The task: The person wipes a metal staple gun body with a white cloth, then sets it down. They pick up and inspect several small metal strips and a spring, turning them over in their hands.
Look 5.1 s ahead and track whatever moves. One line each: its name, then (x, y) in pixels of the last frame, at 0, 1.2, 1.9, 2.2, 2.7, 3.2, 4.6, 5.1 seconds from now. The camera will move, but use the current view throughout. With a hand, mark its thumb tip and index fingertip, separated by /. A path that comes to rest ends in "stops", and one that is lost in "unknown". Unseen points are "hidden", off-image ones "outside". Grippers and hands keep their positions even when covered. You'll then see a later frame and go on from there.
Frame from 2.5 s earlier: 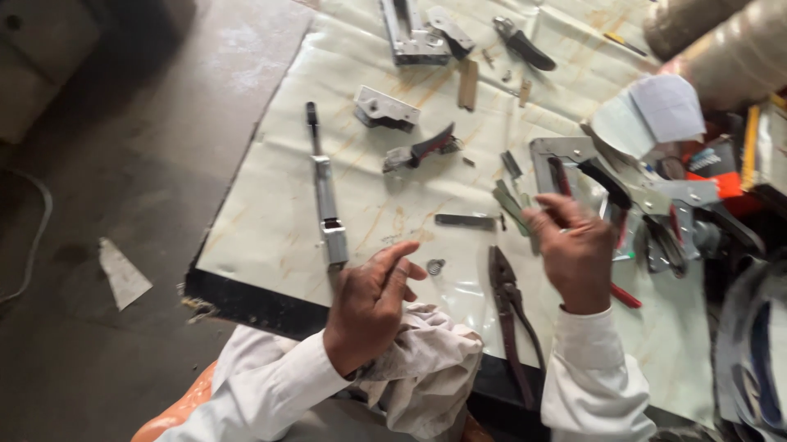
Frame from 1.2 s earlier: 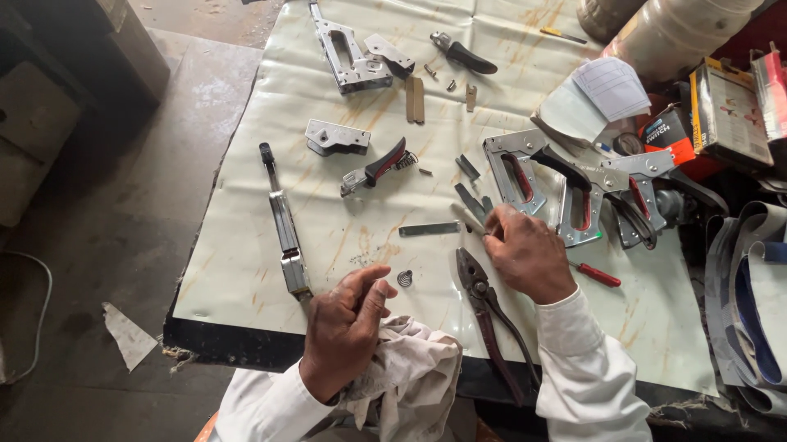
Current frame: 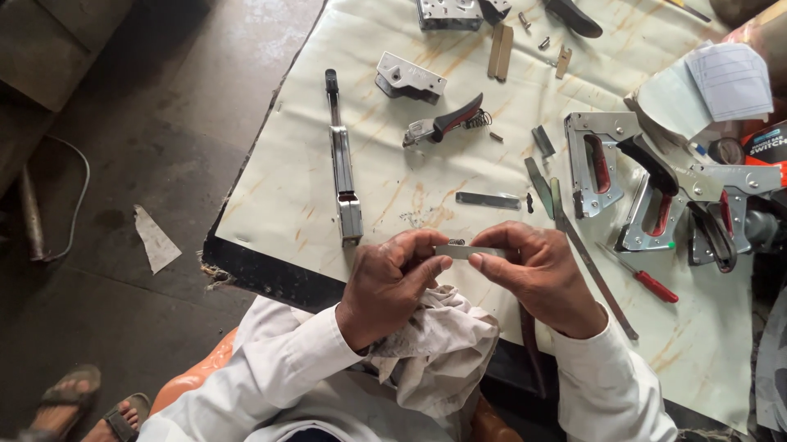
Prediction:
flat steel strip with rounded ends: (469, 252) (452, 261) (470, 259) (473, 254) (479, 249) (477, 247) (461, 229) (461, 229)
shiny flat steel strip: (557, 203) (557, 203) (557, 203) (557, 203) (557, 203) (557, 203) (554, 205) (507, 233)
left hand: (444, 262)/(443, 243) (434, 257)/(438, 229) (426, 254)/(430, 223) (432, 257)/(439, 240) (436, 251)/(444, 251) (441, 260)/(445, 244) (446, 260)/(448, 248) (438, 258)/(442, 242)
right hand: (477, 261)/(472, 248) (470, 259)/(468, 276) (486, 273)/(480, 253) (495, 266)/(490, 248) (523, 241)/(497, 234) (523, 244)/(501, 234) (565, 228)/(568, 226) (534, 252)/(525, 229)

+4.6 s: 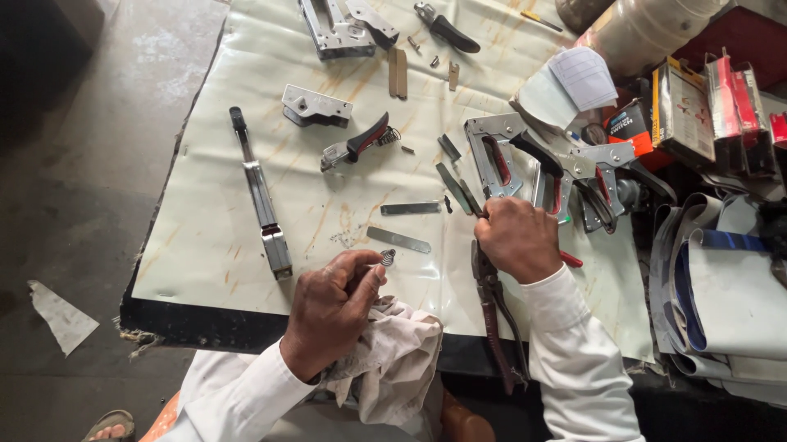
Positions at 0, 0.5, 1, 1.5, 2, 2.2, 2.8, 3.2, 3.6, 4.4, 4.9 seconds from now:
shiny flat steel strip: (472, 200) (433, 234) (397, 265) (404, 258) (401, 261) (401, 263) (403, 253) (395, 271) (476, 237) (416, 262) (416, 262)
greenish flat steel strip: (453, 188) (453, 188) (453, 188) (453, 188) (453, 188) (453, 188) (453, 188) (453, 188) (453, 188) (448, 182) (432, 218)
left hand: (380, 270)/(381, 258) (372, 270)/(374, 253) (368, 267)/(361, 232) (371, 264)/(371, 268) (363, 259)/(365, 279) (362, 258)/(364, 282) (365, 251)/(368, 276) (372, 259)/(366, 282) (367, 260)/(372, 269) (371, 266)/(375, 266) (365, 267)/(369, 261)
right hand: (485, 220)/(488, 217) (460, 246)/(449, 227) (430, 278)/(415, 259) (449, 247)/(429, 245) (445, 240)/(435, 247) (445, 240)/(436, 249) (455, 236)/(429, 238) (424, 279)/(410, 268) (481, 225)/(491, 207) (461, 207)/(471, 213) (457, 234)/(458, 246)

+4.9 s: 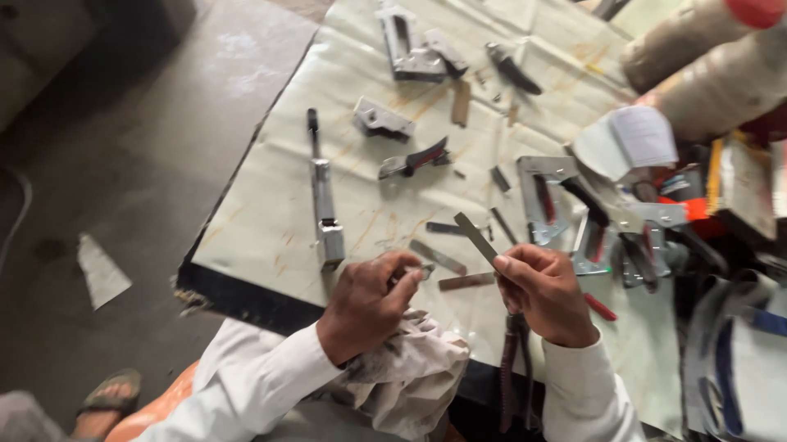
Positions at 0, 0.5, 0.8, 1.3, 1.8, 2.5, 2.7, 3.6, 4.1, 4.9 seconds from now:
greenish flat steel strip: (477, 239) (438, 271) (445, 270) (443, 270) (492, 241) (484, 251) (484, 251) (484, 251) (484, 251) hidden
brownish flat metal strip: (465, 103) (465, 103) (465, 103) (465, 103) (465, 103) (465, 103) (465, 103) (462, 89) (473, 140) (454, 188)
brownish flat metal strip: (457, 102) (457, 102) (457, 102) (457, 102) (457, 102) (457, 102) (457, 102) (452, 88) (458, 140) (408, 198)
left hand: (414, 273)/(416, 268) (416, 277)/(416, 251) (417, 276)/(417, 256) (415, 263)/(414, 272) (419, 263)/(414, 278) (421, 260)/(419, 270) (418, 263)/(416, 271) (415, 267)/(411, 275) (407, 246)/(403, 223) (403, 182)/(417, 181)
right hand: (502, 258)/(501, 270) (477, 273)/(471, 294) (483, 262)/(464, 278) (484, 263)/(471, 269) (519, 250)/(508, 244) (524, 239)/(516, 234) (505, 176)/(507, 184) (469, 110)/(473, 107) (476, 157)/(475, 151) (466, 191)/(447, 186)

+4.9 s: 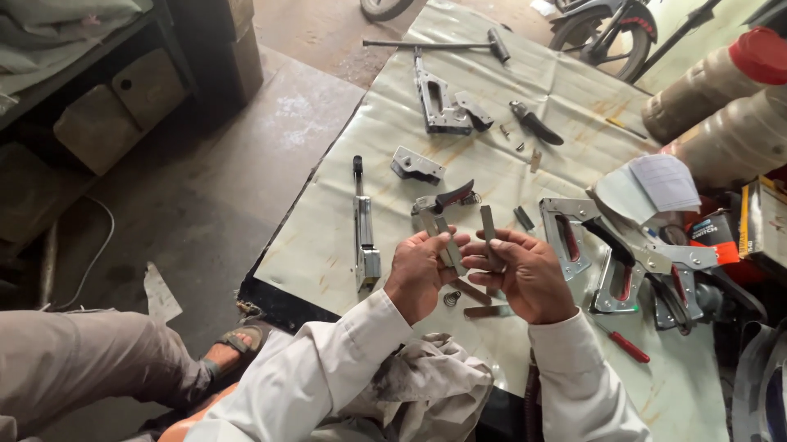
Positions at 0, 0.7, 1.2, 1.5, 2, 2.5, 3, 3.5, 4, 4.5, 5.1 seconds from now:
brownish flat metal strip: (449, 243) (460, 242) (459, 240) (460, 241) (462, 240) (459, 230) (453, 234) (448, 231) (452, 234) (465, 234) (495, 236)
dull grey flat metal strip: (439, 239) (447, 242) (447, 242) (449, 243) (451, 242) (448, 235) (448, 236) (448, 238) (447, 240) (460, 247) (467, 255)
dull grey flat metal strip: (432, 233) (440, 250) (438, 246) (438, 245) (443, 248) (442, 246) (439, 251) (436, 236) (435, 231) (437, 245) (445, 262)
left hand: (442, 231)/(454, 230) (431, 224)/(457, 233) (418, 215)/(455, 228) (412, 213)/(458, 230) (430, 221)/(461, 231) (428, 223)/(454, 228) (440, 230)/(456, 231) (448, 235)/(455, 235) (447, 235)/(452, 238) (428, 227)/(454, 232) (446, 241)/(453, 234)
right hand: (499, 240)/(481, 236) (513, 231)/(487, 236) (511, 237)/(485, 237) (506, 239)/(486, 237) (498, 237)/(488, 237) (456, 264)/(463, 245) (470, 253)/(468, 247) (468, 253)/(467, 242) (468, 259)/(467, 251) (488, 246)/(485, 251) (494, 247)/(502, 232)

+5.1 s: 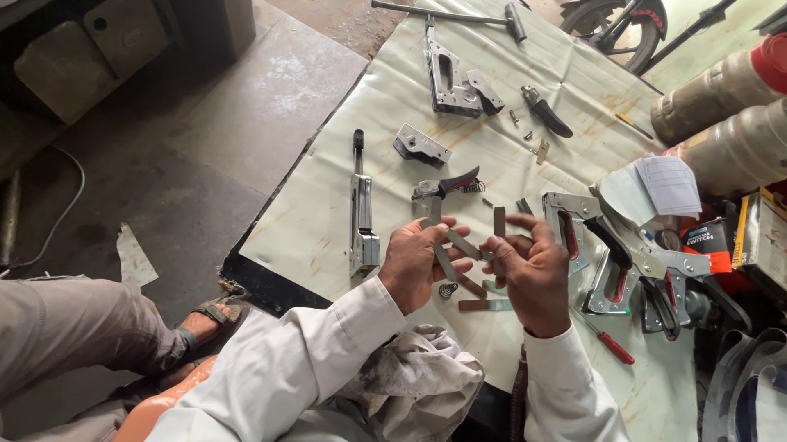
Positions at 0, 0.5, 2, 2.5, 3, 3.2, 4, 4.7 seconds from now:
brownish flat metal strip: (499, 228) (485, 240) (518, 172) (510, 168) stops
brownish flat metal strip: (499, 228) (482, 238) (503, 166) stops
dull grey flat metal strip: (465, 244) (453, 238) (450, 247) (465, 233) (480, 233) (486, 227) (481, 230) (474, 236)
dull grey flat metal strip: (440, 249) (441, 253) (446, 225) (447, 220) (445, 214) (441, 218) (445, 224) (446, 226)
left hand: (443, 228)/(451, 220) (445, 231)/(452, 225) (414, 198)/(459, 219) (447, 220)/(463, 218) (436, 214)/(454, 215) (438, 221)/(448, 214) (419, 206)/(455, 207) (430, 209)/(461, 213)
right hand: (495, 239)/(504, 223) (503, 242)/(487, 233) (522, 171)/(537, 160) (470, 250)/(467, 245) (500, 246)/(482, 227) (498, 245)/(484, 224) (498, 245)/(482, 225) (487, 248)/(474, 229)

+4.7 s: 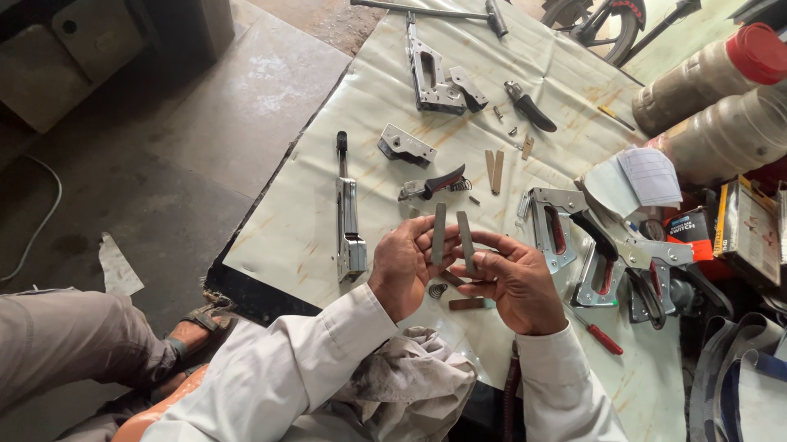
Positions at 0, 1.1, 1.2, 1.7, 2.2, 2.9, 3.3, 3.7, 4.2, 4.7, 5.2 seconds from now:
flat steel strip with rounded ends: (453, 279) (453, 279) (453, 279) (453, 279) (453, 279) (457, 278) (471, 254) (476, 245) (473, 274) stops
shiny flat steel strip: (472, 303) (472, 303) (472, 303) (472, 303) (427, 281) (438, 267) (446, 254) (443, 236) (448, 246) (463, 256) (466, 257)
dull grey flat metal strip: (466, 242) (478, 232) (485, 232) (525, 204) stops
dull grey flat metal strip: (438, 233) (441, 234) (447, 231) (513, 209) (513, 196) stops
left hand: (421, 217)/(452, 219) (437, 234)/(452, 224) (443, 232)/(454, 223) (436, 268)/(444, 251) (437, 299)/(433, 277) (423, 287)/(420, 272) (426, 274)/(419, 271) (428, 245)/(429, 248) (417, 241)/(433, 247) (436, 257)/(447, 256) (443, 273)/(450, 247)
right hand: (480, 254)/(466, 235) (474, 249)/(470, 241) (476, 248)/(470, 245) (517, 212)/(521, 212) (456, 288)/(449, 287) (457, 287)/(467, 280) (473, 271)/(469, 262) (491, 259)/(481, 252) (501, 250)/(493, 245) (498, 254)/(492, 249) (506, 253)/(500, 249)

